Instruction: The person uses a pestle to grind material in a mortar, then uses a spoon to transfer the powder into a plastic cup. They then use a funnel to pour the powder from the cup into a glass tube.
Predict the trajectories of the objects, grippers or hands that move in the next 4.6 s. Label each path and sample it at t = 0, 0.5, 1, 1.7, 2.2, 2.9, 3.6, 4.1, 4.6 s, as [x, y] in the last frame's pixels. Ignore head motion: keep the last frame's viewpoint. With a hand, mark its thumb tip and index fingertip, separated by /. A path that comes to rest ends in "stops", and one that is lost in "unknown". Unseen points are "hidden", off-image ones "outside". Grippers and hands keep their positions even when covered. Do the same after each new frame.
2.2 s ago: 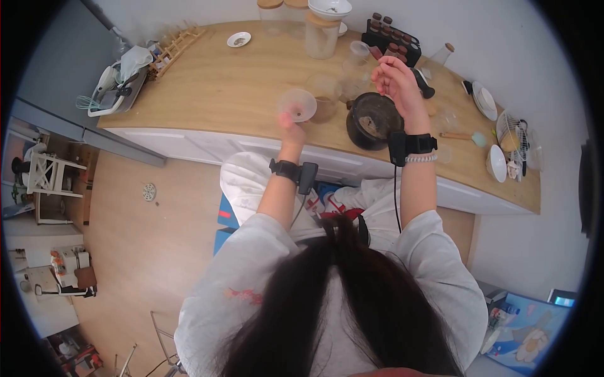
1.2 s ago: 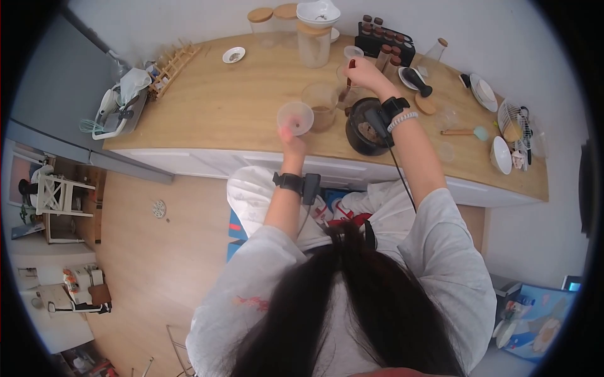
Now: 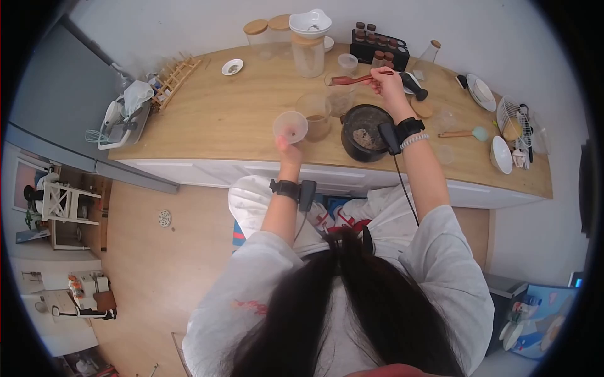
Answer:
red wooden spoon: [357, 79] [386, 104] [390, 133] [389, 136] [389, 136] [387, 135] [386, 124] [350, 86] [346, 92]
translucent plastic funnel with glass tube: [291, 127] [293, 127] [293, 128] [293, 130] [292, 132] [297, 132] [303, 134] [298, 134] [296, 136]
left hand: [275, 136]/[295, 127] [276, 135]/[296, 127] [275, 137]/[295, 124] [277, 140]/[295, 127] [274, 141]/[294, 129] [281, 142]/[295, 130] [291, 142]/[301, 129] [288, 142]/[295, 127] [284, 143]/[296, 133]
right hand: [373, 70]/[373, 72] [407, 104]/[405, 105] [412, 138]/[411, 136] [411, 143]/[409, 143] [411, 144]/[409, 145] [413, 145]/[408, 144] [414, 134]/[409, 133] [363, 78]/[369, 76] [415, 138]/[416, 137]

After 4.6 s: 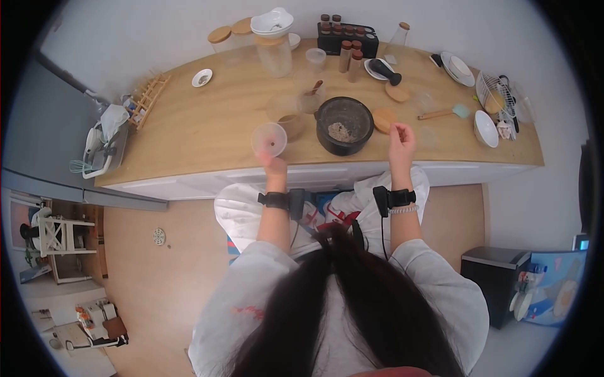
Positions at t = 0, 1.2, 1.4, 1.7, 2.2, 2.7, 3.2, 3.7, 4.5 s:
black pestle: [385, 72] [381, 69] [381, 69] [381, 70] [384, 64] [382, 62] [342, 108] [333, 112] [348, 106]
translucent plastic funnel with glass tube: [269, 140] [242, 125] stops
left hand: [259, 148]/[271, 136] [237, 133]/[246, 120] [236, 133]/[245, 118] [236, 136]/[245, 119] [256, 133]/[244, 119] [260, 132]/[241, 119] [258, 148]/[230, 140] [319, 116]/[319, 119] [331, 105]/[332, 117]
right hand: [392, 125]/[393, 124] [386, 82]/[393, 67] [387, 81]/[393, 69] [388, 79]/[393, 69] [380, 58]/[390, 55] [382, 51]/[389, 47] [334, 110]/[342, 99] [326, 116]/[335, 102] [336, 110]/[342, 99]

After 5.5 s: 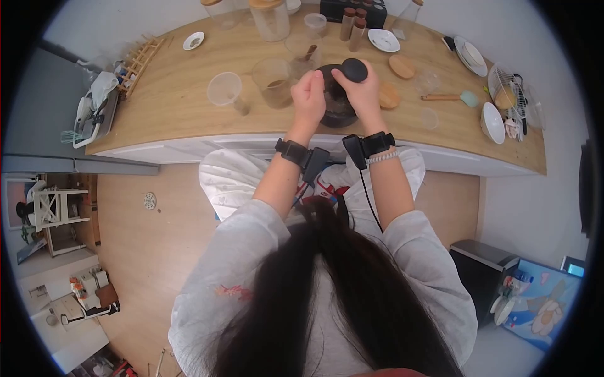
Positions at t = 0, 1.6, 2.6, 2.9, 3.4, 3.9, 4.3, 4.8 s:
black pestle: [351, 74] [357, 74] [336, 73] [336, 78] [344, 80] [344, 80] [344, 80] hidden
right hand: [335, 72]/[347, 67] [341, 70]/[352, 69] [325, 81]/[334, 71] [325, 86]/[332, 76] [328, 86]/[332, 69] [329, 85]/[336, 67] [328, 85]/[336, 66] [340, 77]/[349, 59]

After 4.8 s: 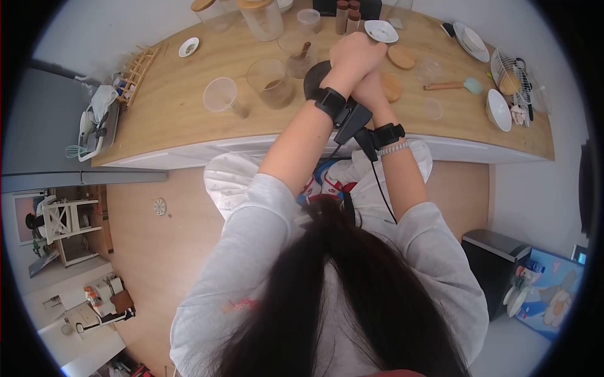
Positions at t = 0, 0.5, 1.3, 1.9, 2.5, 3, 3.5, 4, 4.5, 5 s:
black pestle: hidden hidden [357, 72] [358, 72] [366, 66] [357, 69] [341, 74] [349, 72] [355, 70] [362, 68]
left hand: [381, 48]/[370, 52] [381, 55]/[369, 57] [377, 47]/[366, 54] [376, 38]/[368, 47] [320, 62]/[323, 85] [309, 63]/[314, 88] [327, 56]/[327, 76] [383, 56]/[364, 50] [387, 49]/[366, 52] [364, 27]/[364, 33]
right hand: [336, 74]/[344, 54] [335, 81]/[344, 58] [332, 75]/[343, 54] [335, 73]/[345, 56] [350, 62]/[362, 60] [341, 70]/[354, 61] [326, 82]/[338, 67] [333, 76]/[335, 56] [338, 73]/[346, 63] [342, 67]/[354, 60]

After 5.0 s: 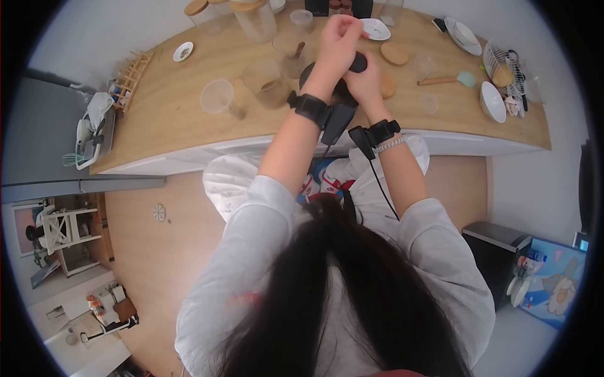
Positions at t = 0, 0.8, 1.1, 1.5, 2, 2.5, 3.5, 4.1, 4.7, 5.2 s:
black pestle: [357, 65] [347, 70] [331, 84] [352, 70] [340, 78] [338, 81] [359, 71] [351, 68] [329, 64] [336, 64]
left hand: [357, 25]/[357, 31] [307, 57]/[315, 77] [301, 58]/[312, 78] [295, 58]/[307, 78] stops
right hand: [337, 65]/[349, 57] [334, 72]/[346, 64] [324, 93]/[329, 77] [334, 73]/[346, 64] [326, 84]/[336, 70] [324, 88]/[334, 73] [351, 60]/[359, 58] [333, 67]/[345, 61] [317, 67]/[325, 50] [323, 65]/[332, 51]

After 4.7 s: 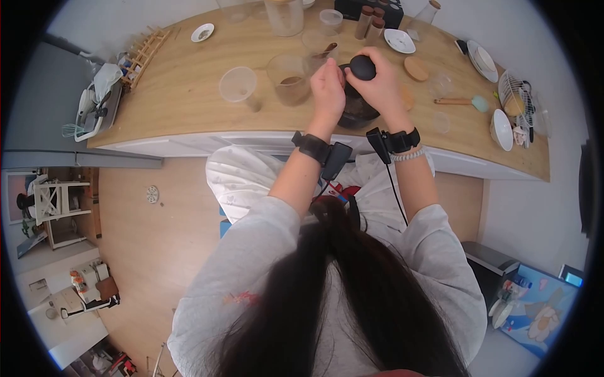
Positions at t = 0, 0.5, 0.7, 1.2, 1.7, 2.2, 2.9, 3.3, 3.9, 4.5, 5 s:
black pestle: [361, 71] [368, 72] [362, 77] [366, 74] [379, 76] [371, 84] [369, 77] [366, 78] stops
right hand: [349, 71]/[360, 56] [355, 70]/[366, 58] [353, 74]/[363, 62] [358, 69]/[371, 59] [376, 63]/[388, 62] [361, 77]/[372, 70] [356, 77]/[360, 73] [354, 77]/[359, 72] [351, 82]/[358, 75] stops

